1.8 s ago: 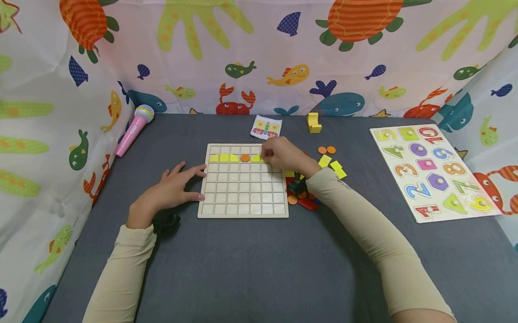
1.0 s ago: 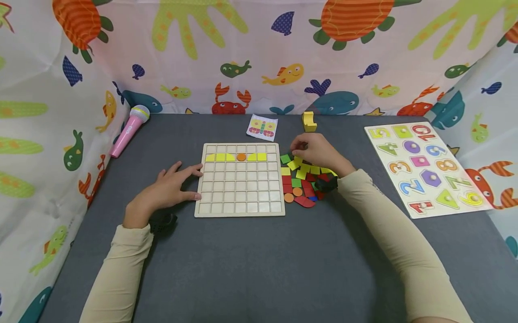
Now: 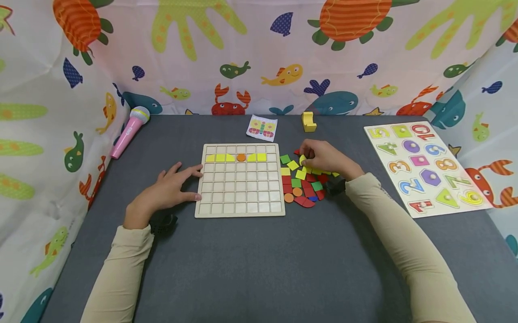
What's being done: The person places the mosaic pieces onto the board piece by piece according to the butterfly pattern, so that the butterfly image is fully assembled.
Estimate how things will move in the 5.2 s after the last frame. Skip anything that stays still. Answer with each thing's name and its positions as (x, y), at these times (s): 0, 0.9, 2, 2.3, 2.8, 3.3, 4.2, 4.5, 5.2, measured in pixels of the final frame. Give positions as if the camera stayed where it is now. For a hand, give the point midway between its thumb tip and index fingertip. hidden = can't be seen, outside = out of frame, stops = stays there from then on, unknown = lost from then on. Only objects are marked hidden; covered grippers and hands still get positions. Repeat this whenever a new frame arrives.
yellow rounded-corner tile: (303, 160) (280, 149) (270, 157) stops
yellow square tile: (293, 165) (293, 165) (293, 165) (293, 165) (293, 165) (293, 165) (295, 164) (285, 157) (232, 162)
right hand: (302, 160) (285, 148) (274, 156) (277, 159) (293, 154) (295, 164) (296, 162) (288, 154) (236, 159)

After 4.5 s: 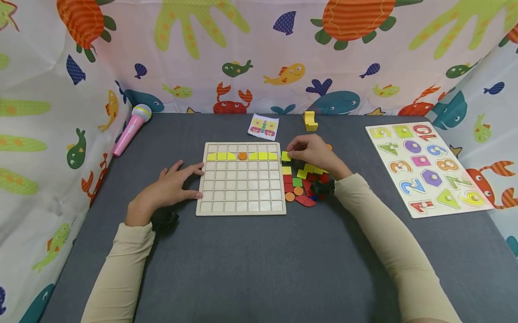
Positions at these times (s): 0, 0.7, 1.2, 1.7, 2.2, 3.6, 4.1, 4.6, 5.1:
yellow square tile: (287, 156) (233, 161) (212, 162) stops
right hand: (289, 154) (237, 157) (216, 160) (215, 162) (214, 167) (292, 143) (317, 144) (327, 147) (322, 142)

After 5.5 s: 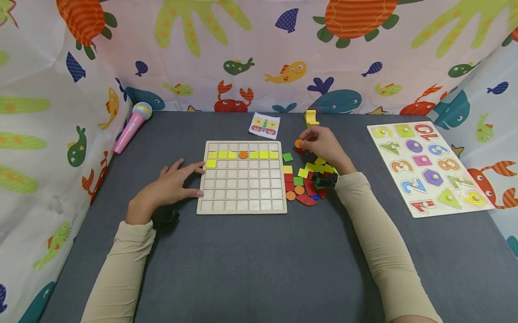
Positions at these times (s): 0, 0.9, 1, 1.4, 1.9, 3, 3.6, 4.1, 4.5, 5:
orange round tile: (299, 144) (252, 151) (246, 152) (228, 159) (221, 163) stops
right hand: (301, 142) (255, 149) (249, 151) (230, 157) (223, 161) (242, 158) (272, 156) (289, 165) stops

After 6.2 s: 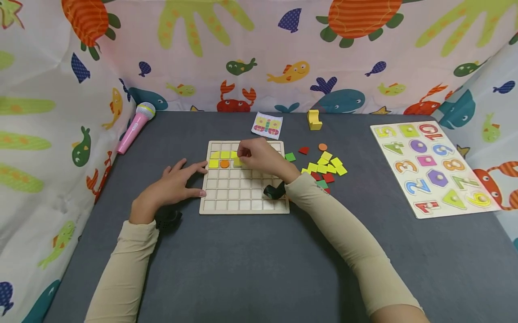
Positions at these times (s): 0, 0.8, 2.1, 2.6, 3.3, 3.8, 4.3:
green square tile: (290, 157) (290, 157) (290, 157) (290, 157) (290, 158) (272, 157) (246, 161)
right hand: (242, 159) (238, 163) (285, 156) (294, 156) (291, 160) (274, 155) (248, 160)

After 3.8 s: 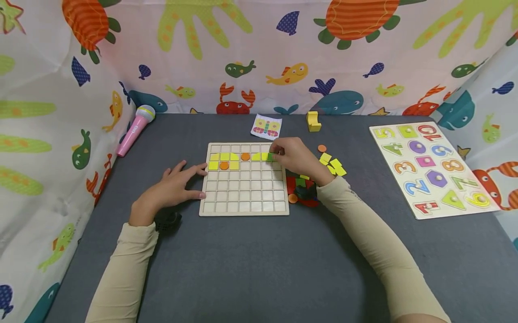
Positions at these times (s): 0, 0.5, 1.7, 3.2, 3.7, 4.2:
green square tile: (271, 158) (246, 163) stops
yellow square tile: (305, 174) (305, 174) (305, 174) (304, 173) (301, 167) (279, 156)
right hand: (273, 156) (248, 161) (253, 167) (303, 172) (300, 167) (280, 155)

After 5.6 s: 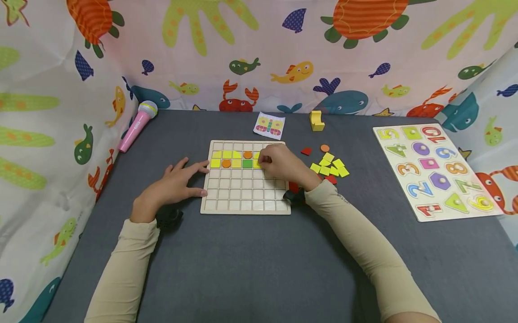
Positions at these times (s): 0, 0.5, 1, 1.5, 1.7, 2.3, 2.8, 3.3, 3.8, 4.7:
orange round tile: (325, 148) (325, 148) (325, 148) (325, 148) (324, 148) (324, 146) (300, 145) (274, 157) (268, 164) (269, 164)
right hand: (262, 165) (284, 155) (310, 144) (324, 147) (325, 148) (324, 147) (301, 144) (277, 156) (270, 162) (301, 156)

